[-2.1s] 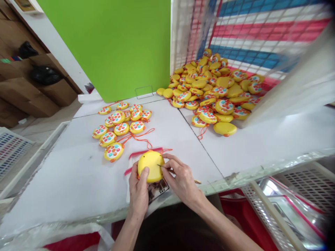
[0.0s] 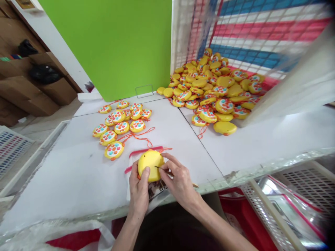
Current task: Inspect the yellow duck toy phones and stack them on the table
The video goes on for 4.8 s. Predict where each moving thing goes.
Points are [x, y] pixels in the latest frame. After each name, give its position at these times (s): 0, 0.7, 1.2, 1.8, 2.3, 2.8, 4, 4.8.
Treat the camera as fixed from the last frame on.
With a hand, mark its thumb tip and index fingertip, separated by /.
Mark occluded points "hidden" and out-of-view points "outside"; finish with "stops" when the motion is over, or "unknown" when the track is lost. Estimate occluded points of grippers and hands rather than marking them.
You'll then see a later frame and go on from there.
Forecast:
yellow duck toy phone: [151, 165] [153, 168] [157, 166] [148, 168] [157, 149] [154, 156] [156, 159] [117, 142]
thin wooden-handled tool: [177, 176] [206, 158] [246, 148] stops
left hand: [147, 167]/[146, 161] [148, 164]/[147, 158] [152, 159]/[151, 153] [146, 153]/[145, 150] [155, 147]/[153, 146] [158, 151]/[146, 143] [159, 153]/[149, 144] [188, 118]/[185, 119]
right hand: [163, 168]/[161, 172] [194, 152]/[191, 152] [194, 152]/[195, 138] [167, 143]/[165, 142] [164, 140]/[158, 140] [163, 139]/[157, 143] [161, 143]/[158, 147] [165, 141]/[163, 141]

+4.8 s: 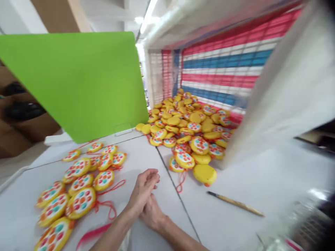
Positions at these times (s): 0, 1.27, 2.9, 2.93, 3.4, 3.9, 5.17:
yellow duck toy phone: [184, 159] [143, 175] [102, 174] [102, 174] [89, 177] stops
yellow duck toy phone: [155, 141] [155, 141] [155, 141] [155, 141] [159, 141] [154, 143] [134, 197]
left hand: [160, 174]/[158, 171] [138, 177]/[137, 175] unknown
right hand: [135, 207]/[131, 208] [152, 175]/[147, 174] [138, 192]/[137, 191] [138, 192]/[138, 191] [139, 188]/[139, 187] [153, 171]/[148, 174] [137, 195]/[136, 191]

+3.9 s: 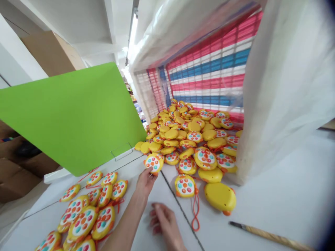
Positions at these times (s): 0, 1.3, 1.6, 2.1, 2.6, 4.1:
yellow duck toy phone: [153, 164] [135, 248] outside outside outside [135, 206]
left hand: [153, 166]/[151, 164] outside/[130, 236] outside/[125, 240] outside/[121, 250] outside [178, 181]/[177, 184]
right hand: [154, 205]/[150, 208] [134, 250]/[134, 240] outside/[132, 244] outside outside/[127, 250] unknown

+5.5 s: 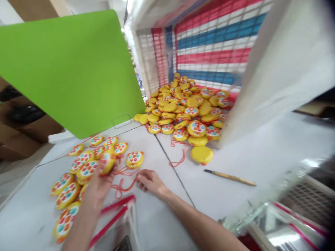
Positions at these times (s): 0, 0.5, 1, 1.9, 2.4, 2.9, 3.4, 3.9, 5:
yellow duck toy phone: [202, 154] [203, 153] [163, 148] [137, 184] [135, 185] [132, 184] [133, 186] [133, 194] [124, 188]

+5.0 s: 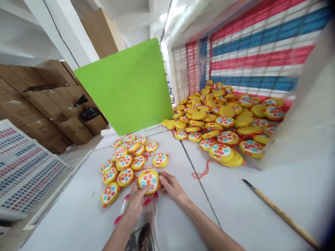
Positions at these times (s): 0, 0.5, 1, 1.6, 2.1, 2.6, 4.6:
yellow duck toy phone: [149, 181] [150, 158] stops
yellow duck toy phone: [221, 152] [221, 152] [202, 147] [159, 186] [159, 178] [164, 184] [153, 185]
left hand: [149, 182]/[144, 174] [203, 155]/[200, 155] [204, 146]/[200, 145] [156, 176]/[157, 170] [158, 182]/[157, 174] [159, 185]/[159, 174] [155, 187]/[148, 173]

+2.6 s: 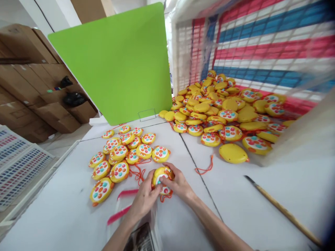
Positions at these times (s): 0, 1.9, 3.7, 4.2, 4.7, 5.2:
yellow duck toy phone: [163, 180] [151, 181] [134, 147] stops
yellow duck toy phone: [233, 153] [233, 153] [203, 141] [163, 170] [155, 180] [157, 186]
left hand: [160, 183]/[159, 170] [156, 186]/[146, 169] [208, 145]/[205, 140] [163, 167]/[161, 161] [157, 169]/[150, 164] [159, 174]/[155, 168]
right hand: [161, 176]/[162, 164] [158, 178]/[155, 175] unknown

